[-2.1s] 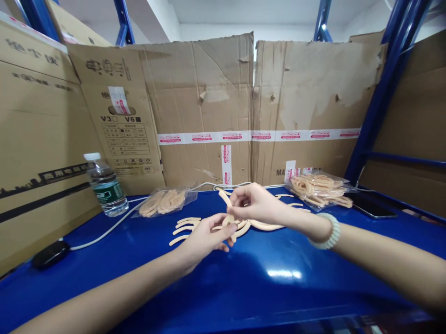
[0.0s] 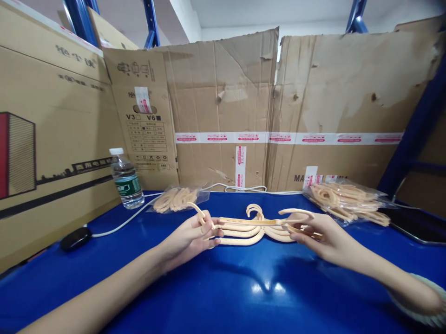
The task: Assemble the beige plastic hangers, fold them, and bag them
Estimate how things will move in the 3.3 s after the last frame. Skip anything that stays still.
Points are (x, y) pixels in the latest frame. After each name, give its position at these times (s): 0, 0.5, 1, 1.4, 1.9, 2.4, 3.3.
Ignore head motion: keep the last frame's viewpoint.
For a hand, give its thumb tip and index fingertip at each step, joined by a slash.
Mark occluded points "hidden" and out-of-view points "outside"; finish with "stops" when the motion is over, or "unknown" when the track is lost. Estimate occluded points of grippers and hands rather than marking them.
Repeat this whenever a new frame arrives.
beige folding plastic hanger: (277, 223) (273, 228) (275, 232) (275, 232) (275, 238) (266, 222) (264, 228)
curved beige hanger end piece: (201, 215) (203, 217) (203, 217) (204, 217) (199, 217) (192, 218) (192, 260)
left hand: (215, 224)/(208, 226) (217, 231)/(210, 232) (218, 230)/(211, 232) (219, 232)/(213, 232) (218, 230)/(209, 232) (216, 226)/(207, 227) (241, 320)/(256, 312)
right hand: (292, 233)/(284, 231) (291, 238)/(285, 237) (291, 241)/(280, 236) (292, 242)/(286, 242) (287, 246)/(282, 246) (281, 240)/(277, 242) (294, 250)/(287, 249)

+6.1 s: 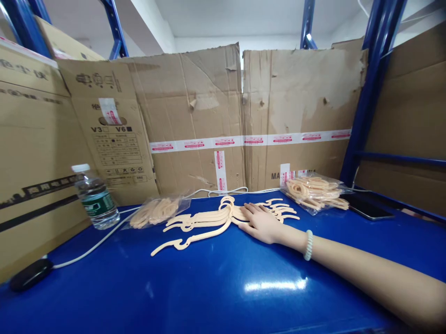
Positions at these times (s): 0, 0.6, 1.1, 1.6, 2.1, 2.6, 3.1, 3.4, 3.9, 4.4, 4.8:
beige folding plastic hanger: (231, 216) (231, 216) (231, 216) (231, 216) (231, 219) (236, 198) (230, 210) (235, 214) (230, 212) (241, 268) (231, 266)
curved beige hanger end piece: (169, 245) (169, 245) (169, 245) (169, 244) (168, 245) (172, 221) (195, 227) (196, 227) (196, 227) hidden hidden
right hand: (239, 225)/(240, 209) (239, 225)/(240, 209) (240, 225)/(240, 210) (270, 224)/(265, 224) (268, 227)/(270, 231) (271, 220)/(267, 215) (268, 232)/(262, 228) (280, 215)/(275, 217) (268, 222)/(262, 210) (255, 235)/(251, 220) (246, 262)/(241, 258)

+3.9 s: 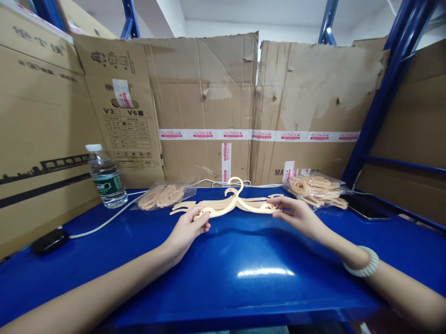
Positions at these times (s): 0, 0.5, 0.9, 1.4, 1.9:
beige folding plastic hanger: (237, 200) (245, 250) (237, 247) (238, 237) (241, 233)
left hand: (214, 212)/(211, 214) (227, 222)/(223, 211) (228, 225)/(218, 216) (233, 239)/(233, 230) (227, 244)/(239, 228)
right hand: (272, 212)/(266, 201) (260, 222)/(256, 209) (252, 244)/(246, 241) (253, 243)/(241, 230) (254, 240)/(242, 228)

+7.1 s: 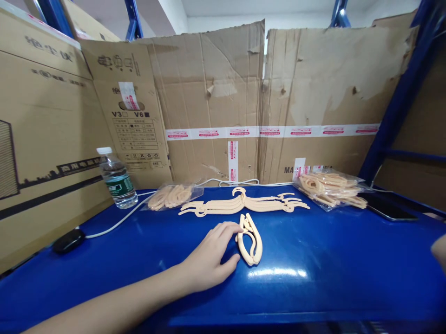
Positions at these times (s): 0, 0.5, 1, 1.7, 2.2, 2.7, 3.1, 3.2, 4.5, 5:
beige folding plastic hanger: (244, 204) (244, 204) (244, 204) (247, 205) (262, 185) (247, 202) (245, 202) (244, 203) (250, 248) (245, 241)
left hand: (235, 256)/(247, 232) (234, 254)/(246, 232) (220, 232)/(228, 223) (219, 236)/(228, 231) (223, 232)/(225, 218) (224, 232)/(226, 209) (222, 223)/(223, 217) (222, 220)/(222, 216) (231, 224)/(228, 216) (232, 225)/(227, 214)

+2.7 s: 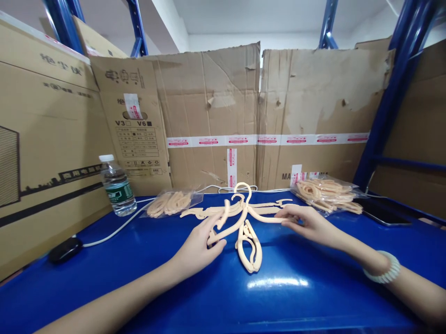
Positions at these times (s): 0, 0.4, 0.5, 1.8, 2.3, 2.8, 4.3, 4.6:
beige folding plastic hanger: (246, 208) (244, 208) (244, 209) (250, 254) (246, 247) (247, 244) (249, 244) (252, 241)
left hand: (224, 239)/(226, 215) (222, 229)/(223, 223) (222, 226)/(222, 223) (231, 230)/(228, 222) (232, 231)/(227, 220) (236, 242)/(237, 239) (238, 245)/(244, 235) (240, 245)/(242, 225)
right hand: (283, 221)/(276, 220) (286, 216)/(280, 217) (291, 216)/(279, 217) (275, 220)/(278, 210) (269, 248)/(254, 233) (274, 264)/(254, 230) (274, 274)/(251, 236) (276, 271)/(251, 233)

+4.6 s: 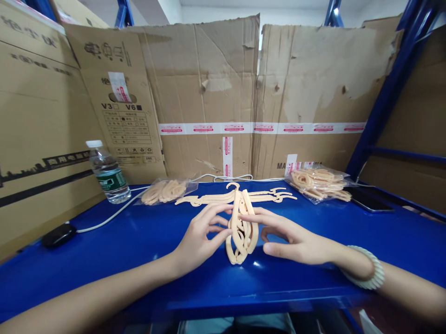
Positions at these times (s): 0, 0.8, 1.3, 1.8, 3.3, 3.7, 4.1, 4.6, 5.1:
beige folding plastic hanger: (239, 236) (229, 228) stops
beige folding plastic hanger: (243, 225) (251, 229) (251, 226) stops
beige folding plastic hanger: (236, 195) (236, 195) (236, 195) (236, 195) (236, 195) (236, 195) (236, 195) (240, 199) (252, 177)
left hand: (231, 229)/(234, 210) (231, 249)/(244, 230) (228, 250)/(238, 220) (225, 246)/(233, 220) (217, 219)/(210, 216) (216, 223)/(210, 222) (216, 223)/(210, 223) (218, 219)/(211, 220) (212, 201)/(213, 207)
right hand: (264, 252)/(242, 218) (259, 254)/(244, 223) (258, 248)/(248, 219) (262, 244)/(251, 218) (273, 215)/(268, 212) (280, 205)/(272, 193) (274, 208)/(266, 194) (271, 204)/(268, 204) (279, 194)/(282, 195)

